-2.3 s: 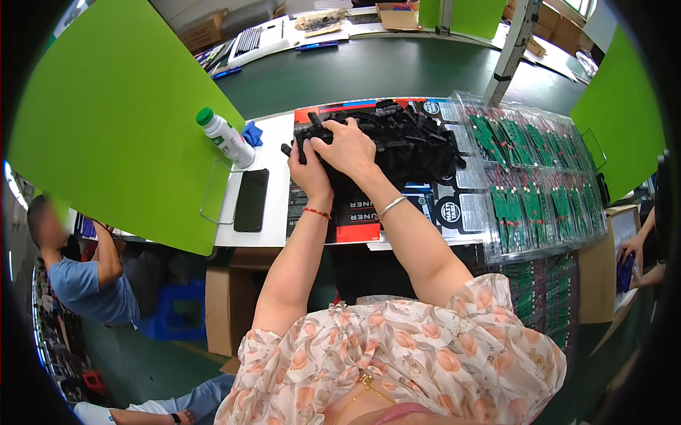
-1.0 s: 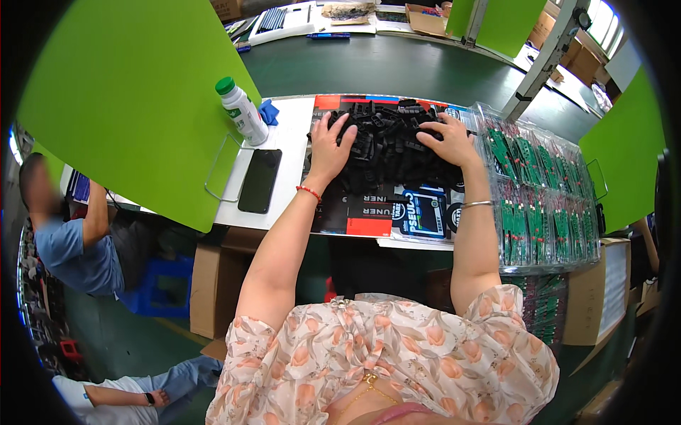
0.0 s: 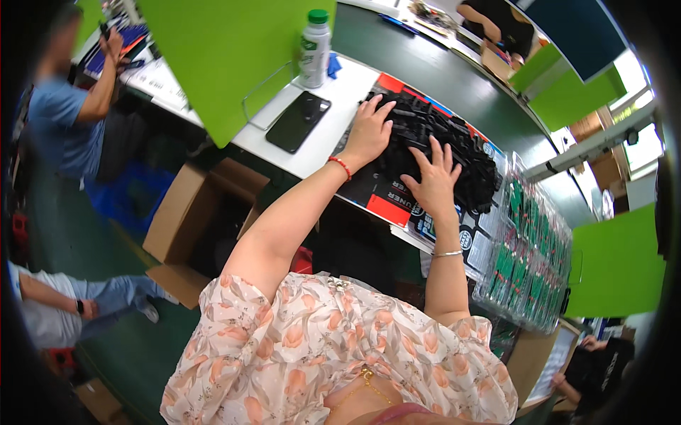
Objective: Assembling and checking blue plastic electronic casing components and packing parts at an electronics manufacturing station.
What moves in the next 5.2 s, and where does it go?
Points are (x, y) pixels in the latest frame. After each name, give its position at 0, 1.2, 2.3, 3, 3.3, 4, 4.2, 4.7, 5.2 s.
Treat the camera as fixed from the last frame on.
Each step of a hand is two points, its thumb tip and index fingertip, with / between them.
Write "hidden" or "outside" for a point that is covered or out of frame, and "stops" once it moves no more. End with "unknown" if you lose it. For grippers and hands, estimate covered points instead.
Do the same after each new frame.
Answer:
handful of black plastic parts: hidden hidden (240, 258) (223, 252) (205, 241) (177, 245) (165, 246) (153, 191) (429, 134)
left hand: (390, 121)/(391, 103) (210, 267)/(209, 263) (224, 259)/(228, 272) (212, 253)/(221, 260) (197, 244)/(204, 243) (168, 251)/(172, 241) (155, 254)/(160, 242) (134, 197)/(145, 178) (414, 115)/(419, 113)
right hand: (406, 177)/(414, 149) (231, 234)/(234, 227) (230, 241)/(245, 241) (210, 243)/(221, 249) (199, 233)/(200, 234) (176, 238)/(176, 233) (162, 240)/(162, 233) (152, 184)/(152, 168) (445, 131)/(444, 120)

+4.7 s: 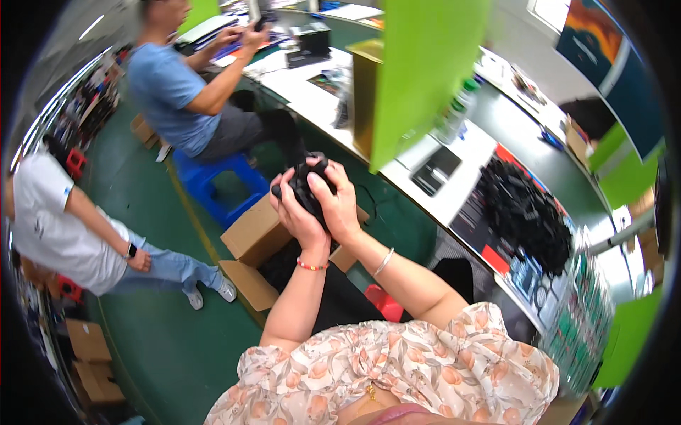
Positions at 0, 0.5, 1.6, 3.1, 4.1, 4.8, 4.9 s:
handful of black plastic parts: (305, 186) (538, 201) hidden hidden hidden hidden hidden
left hand: (283, 185)/(296, 172) (532, 184)/(533, 183) (539, 214)/(537, 200) (504, 215)/(511, 198) (491, 222)/(502, 211) (495, 217)/(505, 191) (497, 221)/(507, 188)
right hand: (311, 179)/(310, 165) (550, 200)/(549, 191) (551, 235)/(558, 235) (551, 236)/(558, 226) (527, 239)/(540, 221) (532, 226)/(545, 207) (535, 222)/(547, 204)

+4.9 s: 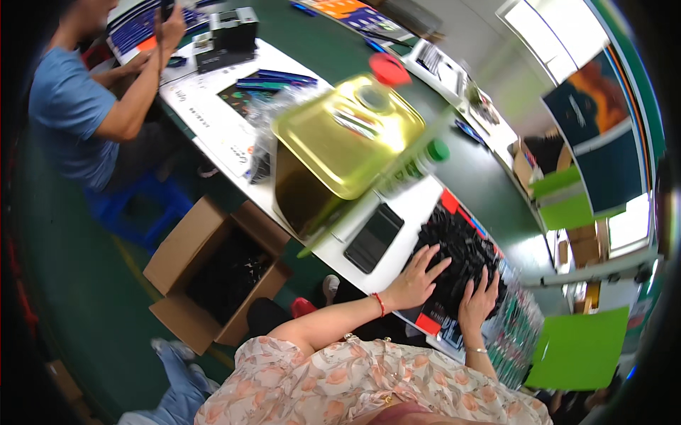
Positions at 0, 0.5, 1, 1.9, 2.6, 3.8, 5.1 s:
left hand: (433, 284)/(449, 257) (425, 270)/(439, 242) (423, 261)/(434, 235) (422, 266)/(438, 248) (419, 264)/(434, 243) (406, 248)/(420, 225) (413, 256)/(416, 236)
right hand: (472, 283)/(488, 267) (489, 407)/(504, 407) outside (447, 284)/(464, 272) (455, 263)/(464, 257) (458, 329)/(466, 324) (462, 330)/(469, 325)

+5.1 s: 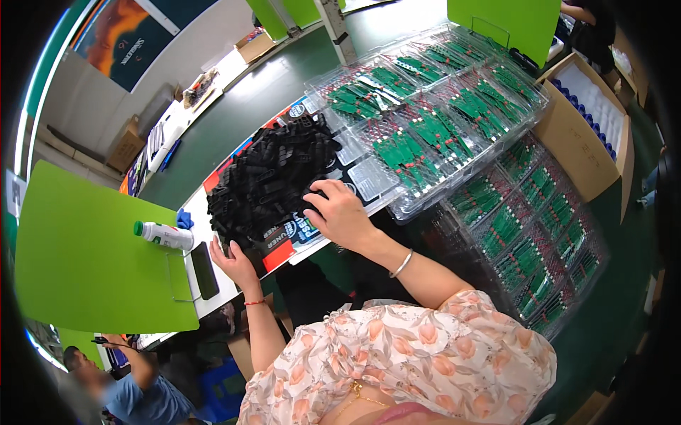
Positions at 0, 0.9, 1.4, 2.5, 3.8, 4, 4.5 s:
left hand: (231, 241)/(214, 235) (232, 249)/(219, 241) (233, 252)/(221, 243) (228, 254)/(218, 244) (279, 216)/(283, 208) stops
right hand: (308, 212)/(308, 198) (387, 96)/(390, 78) (381, 88)/(384, 77) (301, 151)/(310, 142) (287, 209)/(291, 206) (287, 212)/(289, 205) (286, 211)/(279, 195)

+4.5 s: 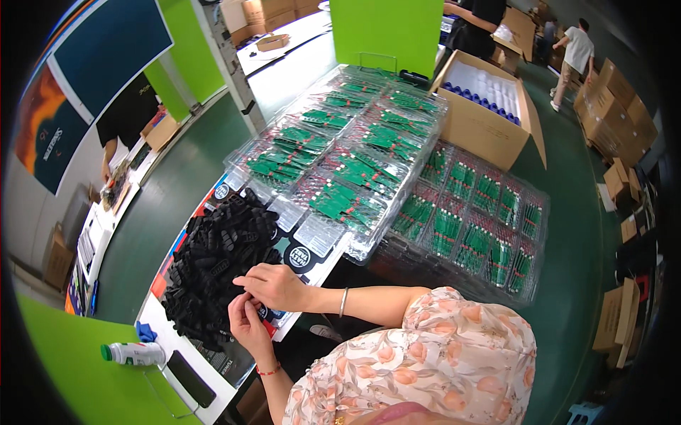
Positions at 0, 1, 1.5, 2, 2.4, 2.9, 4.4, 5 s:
small black plastic part: hidden (253, 295) (254, 290) (252, 291) (252, 281) (249, 287) hidden (234, 274)
left hand: (247, 301)/(249, 293) (260, 299)/(246, 287) (255, 298)/(252, 293) (255, 297)/(254, 292) (254, 298)/(248, 286) (256, 298)/(242, 283) stops
right hand: (251, 292)/(239, 279) (260, 295)/(241, 290) (257, 290)/(243, 283) (257, 289)/(245, 284) (258, 277)/(246, 270) (256, 283)/(245, 278) (251, 259)/(242, 254) (245, 285)/(241, 279)

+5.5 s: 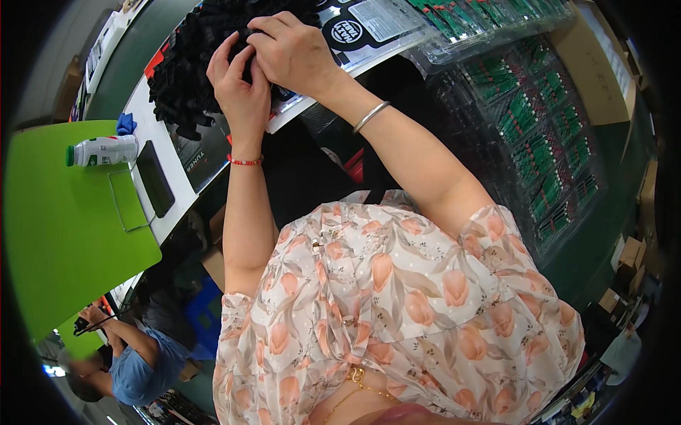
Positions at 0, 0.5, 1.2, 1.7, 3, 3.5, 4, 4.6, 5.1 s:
small black plastic part: (250, 45) (243, 43) (247, 43) (250, 39) (251, 43) (260, 52) (270, 48) (266, 50) (264, 55)
left hand: (256, 58)/(252, 44) (252, 61)/(250, 47) (256, 62)/(255, 47) (260, 60)/(257, 48) (264, 65)/(261, 53) (267, 72)/(265, 60) (269, 72)/(268, 58) (269, 74)/(265, 62) (268, 74)/(264, 64)
right hand: (255, 49)/(255, 40) (255, 54)/(252, 44) (260, 51)/(256, 43) (264, 50)/(258, 41) (268, 46)/(259, 40) (273, 53)/(260, 40) (281, 42)/(269, 27) (275, 46)/(263, 25) (272, 50)/(260, 32)

